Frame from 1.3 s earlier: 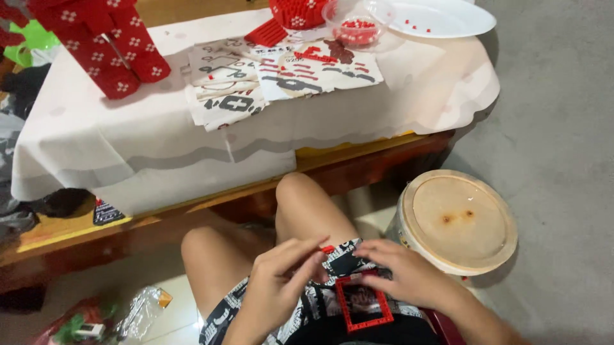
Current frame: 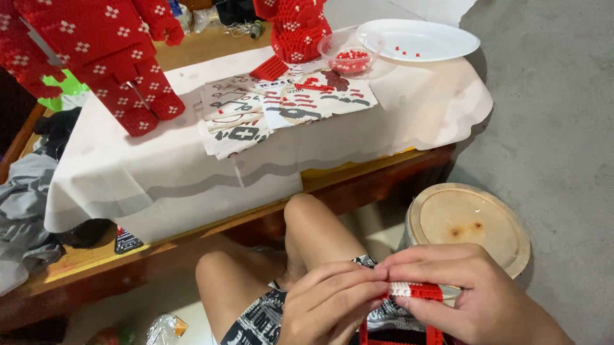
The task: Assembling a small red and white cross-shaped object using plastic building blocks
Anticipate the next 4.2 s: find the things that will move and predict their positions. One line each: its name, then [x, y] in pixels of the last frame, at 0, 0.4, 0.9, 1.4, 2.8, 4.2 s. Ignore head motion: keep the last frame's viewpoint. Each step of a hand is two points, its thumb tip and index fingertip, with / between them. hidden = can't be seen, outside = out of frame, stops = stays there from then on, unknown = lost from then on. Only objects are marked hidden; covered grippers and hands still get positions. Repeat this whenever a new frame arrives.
left hand: [381, 300]/[386, 285] [383, 297]/[388, 282] [382, 297]/[386, 282] [384, 294]/[387, 283] [389, 296]/[390, 283] [393, 306]/[395, 289]
right hand: [395, 299]/[380, 283] [395, 298]/[381, 282] [395, 298]/[381, 284] [395, 298]/[382, 282] [398, 297]/[387, 290] [410, 303]/[394, 284]

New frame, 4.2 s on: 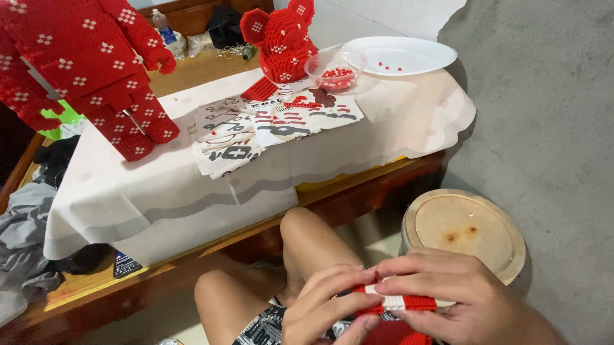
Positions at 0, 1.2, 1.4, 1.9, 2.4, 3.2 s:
red block box with white cross: [395, 314] [404, 306] [406, 307] [370, 232] [334, 161] [331, 127]
left hand: [376, 311]/[378, 294] [404, 329]/[385, 283] [403, 324]/[384, 282] [357, 260]/[356, 222] [310, 186]/[306, 146] [321, 154]/[315, 104]
right hand: [394, 307]/[377, 290] [401, 298]/[390, 283] [402, 305]/[394, 284] [387, 245]/[373, 205] [360, 171]/[340, 132] [351, 148]/[334, 98]

